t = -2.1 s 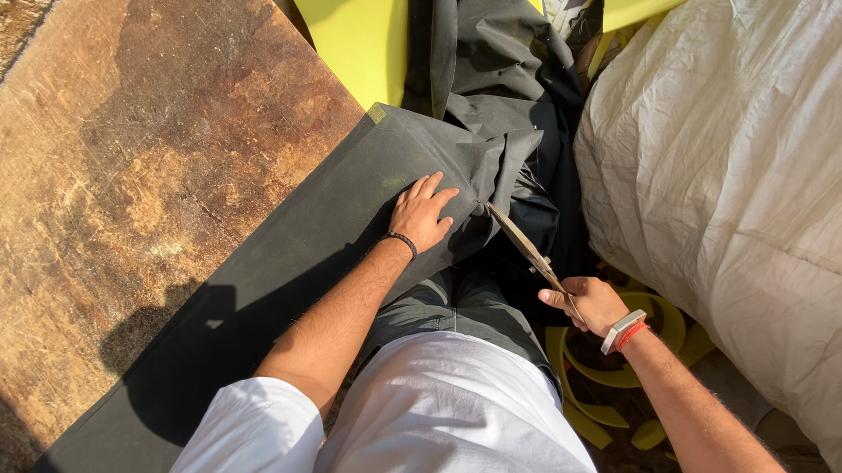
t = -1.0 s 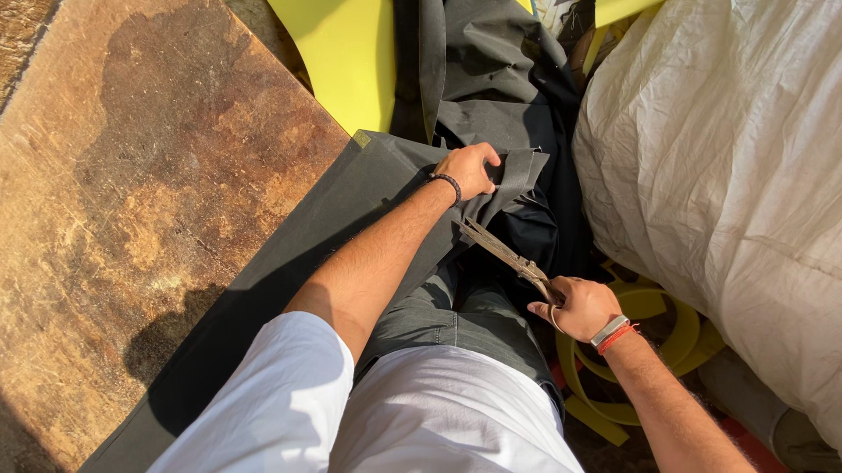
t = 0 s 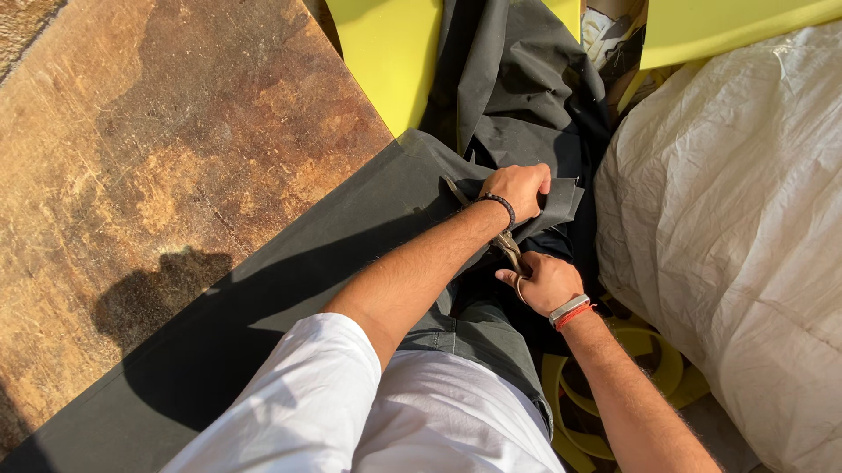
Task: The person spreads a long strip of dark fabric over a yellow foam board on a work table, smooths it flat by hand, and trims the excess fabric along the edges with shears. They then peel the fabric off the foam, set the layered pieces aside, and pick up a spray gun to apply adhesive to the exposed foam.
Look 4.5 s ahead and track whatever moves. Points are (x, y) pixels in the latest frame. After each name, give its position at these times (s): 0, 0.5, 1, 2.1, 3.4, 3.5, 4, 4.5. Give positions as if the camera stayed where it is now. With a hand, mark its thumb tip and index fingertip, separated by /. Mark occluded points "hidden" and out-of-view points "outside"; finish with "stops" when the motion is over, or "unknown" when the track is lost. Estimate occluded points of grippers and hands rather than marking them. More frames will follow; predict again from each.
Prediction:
large metal shears: (504, 242) (455, 175) (545, 228) (617, 326) (591, 203) (578, 206) (540, 188) (497, 214)
large crumpled dark fabric: (520, 125) (511, 101) (501, 118) stops
long dark fabric offcut: hidden hidden hidden (440, 306) (440, 286) (442, 286) (436, 290) (428, 294)
left hand: (526, 203)/(539, 191) (543, 205)/(554, 196) (444, 192)/(445, 185) (503, 258)/(506, 253) (504, 261)/(509, 259) (505, 261)/(510, 258) (514, 253)/(521, 257) (521, 256)/(526, 259)
right hand: (494, 273)/(523, 276) (464, 212)/(480, 206) (537, 260)/(560, 274) (634, 349)/(638, 355) (620, 219)/(641, 218) (609, 214)/(629, 208) (574, 205)/(590, 179) (526, 224)/(541, 209)

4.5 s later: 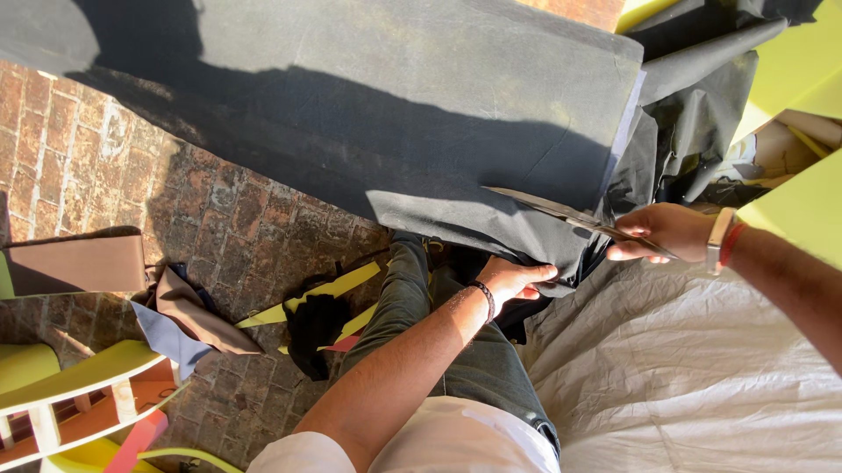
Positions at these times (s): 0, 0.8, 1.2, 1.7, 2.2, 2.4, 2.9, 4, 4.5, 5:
large metal shears: (583, 221) (380, 145) (402, 144) (350, 126) (198, 79) (82, 47) (28, 26) outside outside outside
long dark fabric offcut: (441, 217) (425, 207) (299, 155) (257, 127) (233, 121) (213, 110) (142, 106) outside outside outside
left hand: (557, 270)/(547, 274) (431, 219)/(426, 214) (266, 107)/(247, 117) (283, 129)/(292, 139) (277, 136)/(286, 144) (280, 146)/(286, 147) (198, 147)/(202, 157) (17, 68)/(20, 66) outside outside
right hand: (601, 254)/(619, 255) (397, 171)/(422, 176) (426, 172)/(442, 177) (373, 156)/(397, 158) (204, 96)/(239, 105) (88, 68)/(130, 76) (51, 53)/(87, 58) outside/(13, 36) outside outside

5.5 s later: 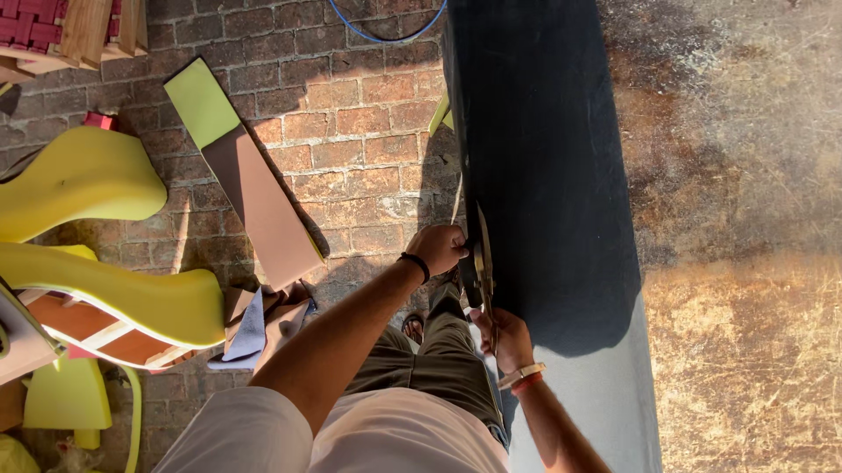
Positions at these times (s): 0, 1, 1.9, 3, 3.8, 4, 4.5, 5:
large metal shears: (485, 279) (455, 42) (425, 274) outside (396, 162) (371, 124) (402, 113) (511, 66)
long dark fabric offcut: (467, 256) (419, 214) (445, 233) outside (311, 419) stops
short dark fabric offcut: hidden hidden hidden hidden (513, 34) (500, 53) (496, 66) (498, 67)
left hand: (468, 252)/(460, 248) (389, 221)/(386, 221) (393, 277)/(407, 276) (262, 455)/(269, 449) (454, 63)/(455, 64) (455, 64)/(456, 61) (448, 72)/(453, 60) (430, 63)/(435, 49)
right hand: (475, 308)/(481, 328) (441, 68)/(451, 93) (382, 279)/(385, 285) outside (355, 170)/(347, 179) (337, 126)/(329, 138) (372, 102)/(356, 115) (482, 53)/(466, 75)

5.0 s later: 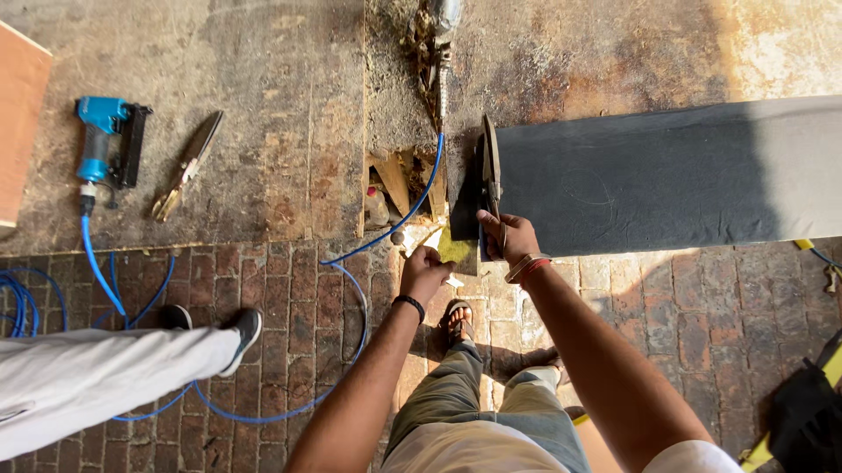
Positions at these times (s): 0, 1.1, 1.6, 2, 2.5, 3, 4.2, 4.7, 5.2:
large metal shears: (491, 188) outside outside outside outside outside outside outside outside
long foam panel covered in dark fabric: (697, 177) (697, 177) (697, 177) (697, 177) (697, 177) outside (826, 238) outside outside
short dark fabric offcut: (464, 204) outside outside outside outside hidden hidden hidden hidden
left hand: (454, 264)/(441, 259) outside unknown
right hand: (481, 212)/(484, 229) outside outside outside outside outside outside outside outside

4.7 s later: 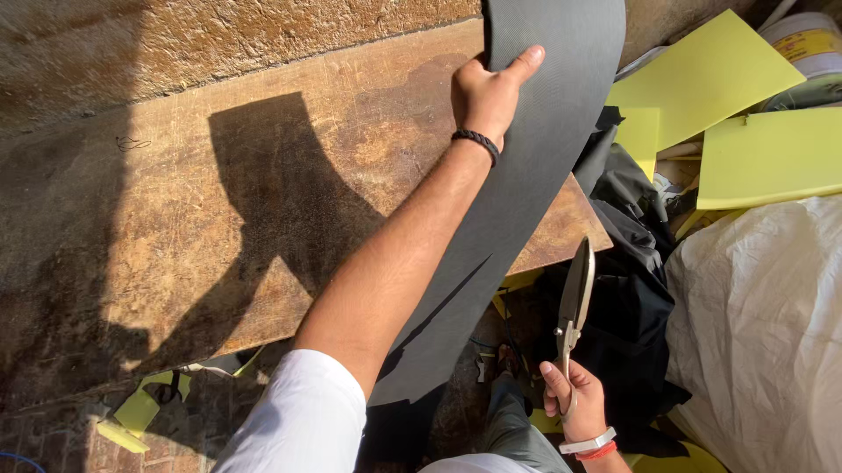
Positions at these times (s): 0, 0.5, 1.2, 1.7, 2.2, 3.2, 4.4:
large metal shears: (568, 334) (451, 311) (412, 284) (318, 282) (291, 305) (441, 429) (578, 368)
long foam panel covered in dark fabric: (493, 223) (416, 233) (340, 242) (289, 267) (261, 281) (295, 261) (387, 222)
right hand: (544, 364)/(549, 381) (437, 337)/(446, 349) (413, 307)/(427, 316) (312, 306)/(329, 319) (281, 330)/(298, 345) (418, 442)/(416, 463) (557, 386)/(555, 406)

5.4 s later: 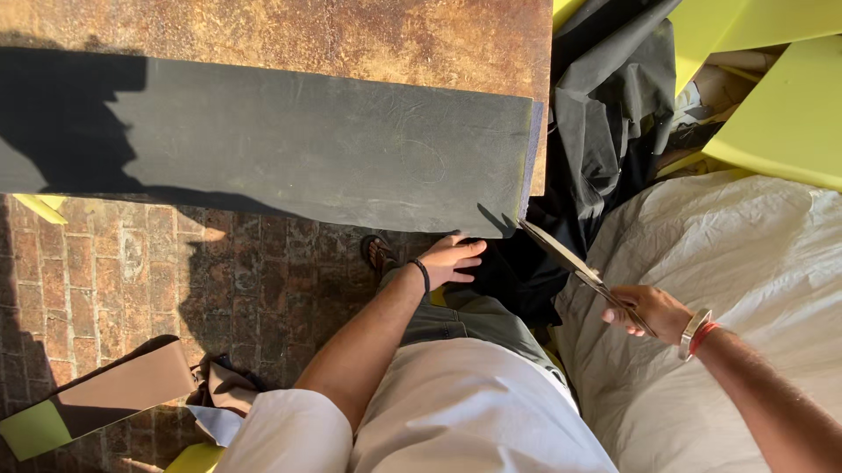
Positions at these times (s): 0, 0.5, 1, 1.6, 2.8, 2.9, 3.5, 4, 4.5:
large metal shears: (589, 277) (560, 229) (480, 210) (428, 204) (350, 203) (349, 204) (253, 189) (92, 168) (121, 165)
narrow dark fabric offcut: (434, 231) (452, 220) (442, 218) (415, 222) (256, 199) (260, 200) (245, 200) (177, 203) (142, 207)
left hand: (482, 245)/(477, 240) (506, 228)/(508, 233) (503, 235)/(502, 237) (474, 251)/(470, 255) (248, 191)/(246, 189) (260, 191)/(270, 190) (272, 213)/(268, 218) (261, 246)/(257, 253) (74, 227)/(68, 230)
right hand: (599, 313)/(613, 317) (581, 258)/(592, 252) (504, 232)/(522, 231) (458, 225)/(472, 226) (370, 223)/(391, 221) (365, 223)/(388, 222) (266, 207)/(290, 206) (110, 185)/(138, 182) (144, 180)/(166, 179)

